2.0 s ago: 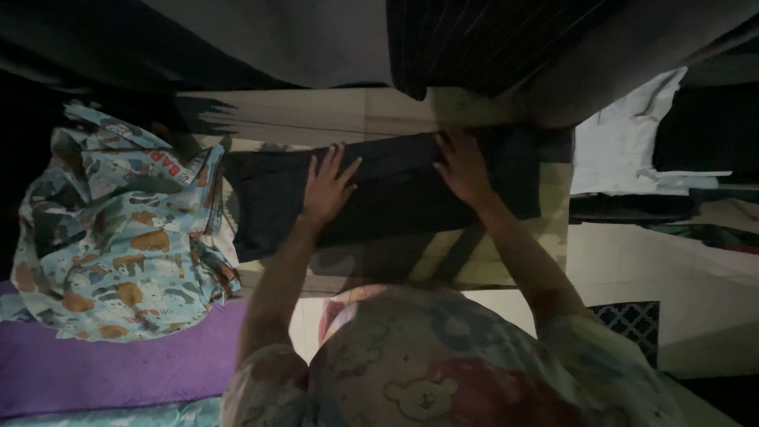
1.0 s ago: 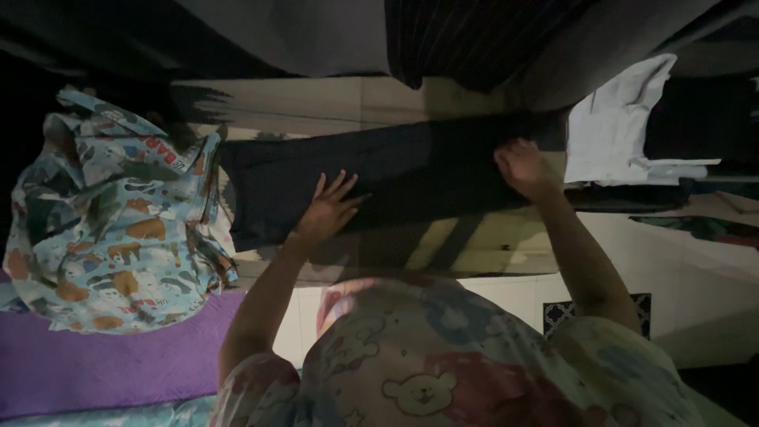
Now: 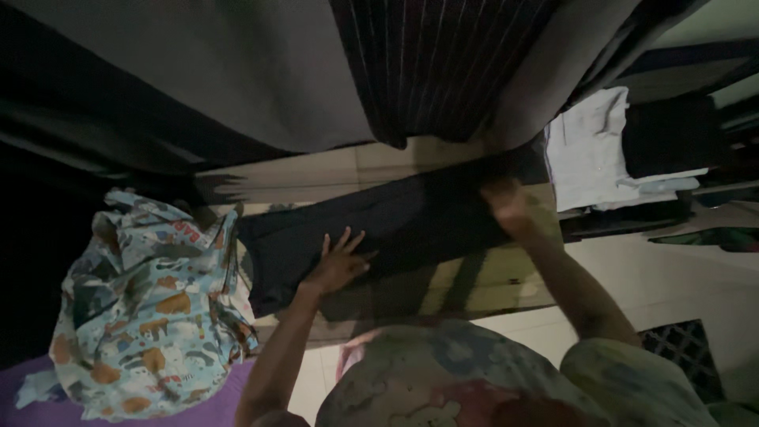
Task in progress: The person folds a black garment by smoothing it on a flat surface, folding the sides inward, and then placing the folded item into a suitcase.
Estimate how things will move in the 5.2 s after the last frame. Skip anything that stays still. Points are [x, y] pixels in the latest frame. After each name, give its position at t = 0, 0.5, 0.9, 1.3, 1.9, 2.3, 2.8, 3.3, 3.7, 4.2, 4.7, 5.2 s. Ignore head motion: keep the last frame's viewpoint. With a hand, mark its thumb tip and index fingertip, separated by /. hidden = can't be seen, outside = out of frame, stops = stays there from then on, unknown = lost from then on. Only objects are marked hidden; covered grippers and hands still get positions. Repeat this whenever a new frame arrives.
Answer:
black garment: [389, 232] [392, 235] [386, 226] [382, 229] [378, 229] [369, 233] [286, 260] [347, 224] [357, 225] stops
left hand: [367, 270]/[369, 256] [367, 243]/[354, 216] [283, 228]/[259, 211] [263, 239]/[234, 237] [273, 256]/[267, 243] [253, 259]/[255, 245] [163, 310]/[157, 288] [403, 243]/[383, 208] [335, 270]/[314, 240] [315, 299]/[312, 293] [311, 304]/[309, 302] [312, 306]/[310, 299]
right hand: [489, 196]/[480, 186] [396, 226]/[393, 201] [475, 199]/[487, 172] [412, 216]/[418, 187] [483, 192]/[517, 173] [479, 188]/[489, 179] [408, 190]/[418, 166] [395, 189]/[376, 192] [391, 217]/[385, 195] [414, 236]/[421, 229] [418, 233]/[428, 231] [425, 243]/[429, 236]

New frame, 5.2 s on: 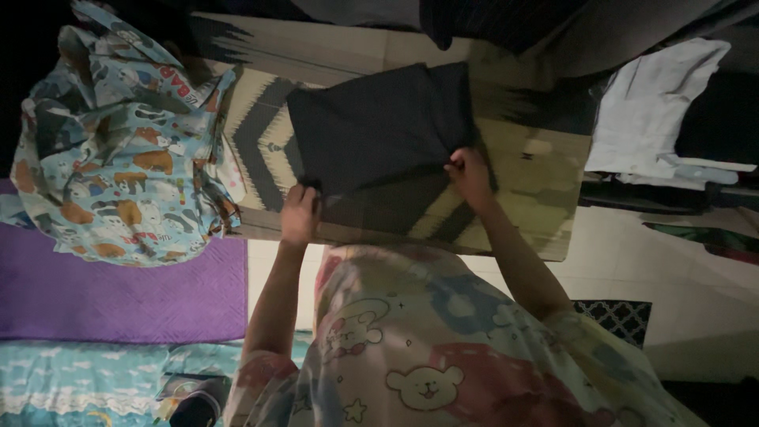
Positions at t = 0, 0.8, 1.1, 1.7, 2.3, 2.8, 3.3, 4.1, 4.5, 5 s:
left hand: [316, 202]/[316, 194] [300, 93]/[299, 84] [296, 91]/[294, 92] [358, 151]/[348, 117] [286, 95]/[289, 85] [295, 99]/[293, 90] [299, 89]/[295, 91] [355, 131]/[343, 99] [324, 142]/[297, 127] [298, 166]/[284, 152]
right hand: [447, 166]/[455, 159] [414, 68]/[416, 61] [421, 64]/[424, 65] [396, 99]/[399, 74] [411, 101]/[427, 66] [411, 100]/[426, 65] [410, 99]/[425, 65] [383, 132]/[392, 98] [435, 112]/[450, 83] [354, 188]/[350, 156]

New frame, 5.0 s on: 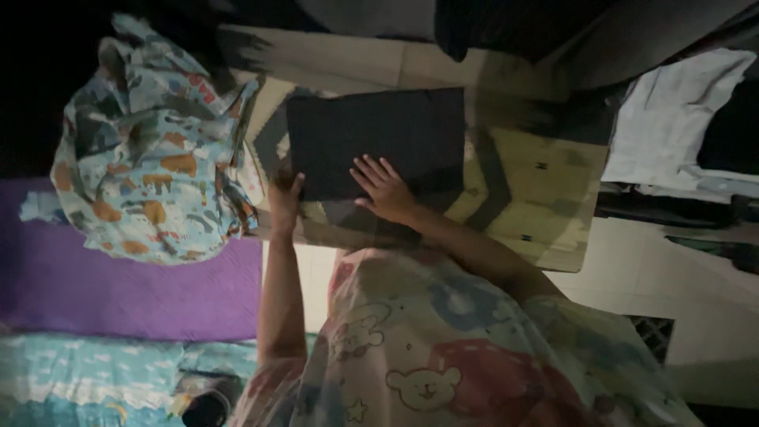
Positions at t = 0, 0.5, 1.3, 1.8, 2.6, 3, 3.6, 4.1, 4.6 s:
black garment: [377, 142] [373, 145] [402, 138] [442, 132] [430, 144] [431, 137] [433, 141] [384, 147] [339, 133]
left hand: [304, 175]/[291, 162] [295, 200]/[298, 193] [370, 171]/[354, 140] [419, 125]/[412, 94] [393, 98]/[392, 87] [390, 91]/[387, 88] [414, 168]/[399, 152] [378, 173]/[358, 156] [315, 192]/[297, 190]
right hand: [357, 198]/[354, 167] [372, 170]/[370, 140] [407, 142]/[399, 124] [455, 156]/[459, 138] [466, 98]/[465, 95] [471, 93]/[472, 94] [455, 156]/[474, 141] [423, 160]/[420, 131] [398, 109]/[404, 86]

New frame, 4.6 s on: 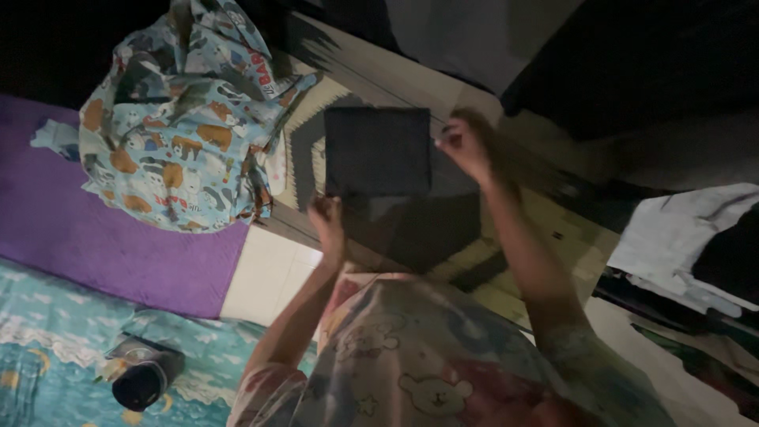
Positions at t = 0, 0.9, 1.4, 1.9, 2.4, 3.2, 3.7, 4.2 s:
black garment: [377, 152] [379, 148] [375, 148] [374, 152] [368, 159] [405, 178] [599, 242] [743, 281]
left hand: [340, 200]/[322, 193] [326, 191]/[324, 190] [361, 147]/[354, 121] [345, 133]/[333, 105] [335, 184]/[316, 162] [359, 213]/[368, 190] [546, 238]/[544, 236] [711, 278]/[691, 256]
right hand: [437, 145]/[447, 126] [429, 187]/[433, 183] [379, 142]/[381, 115] [391, 128]/[405, 100] [397, 185]/[414, 157] [440, 214]/[447, 192] [653, 278]/[651, 252] [756, 324]/[752, 293]

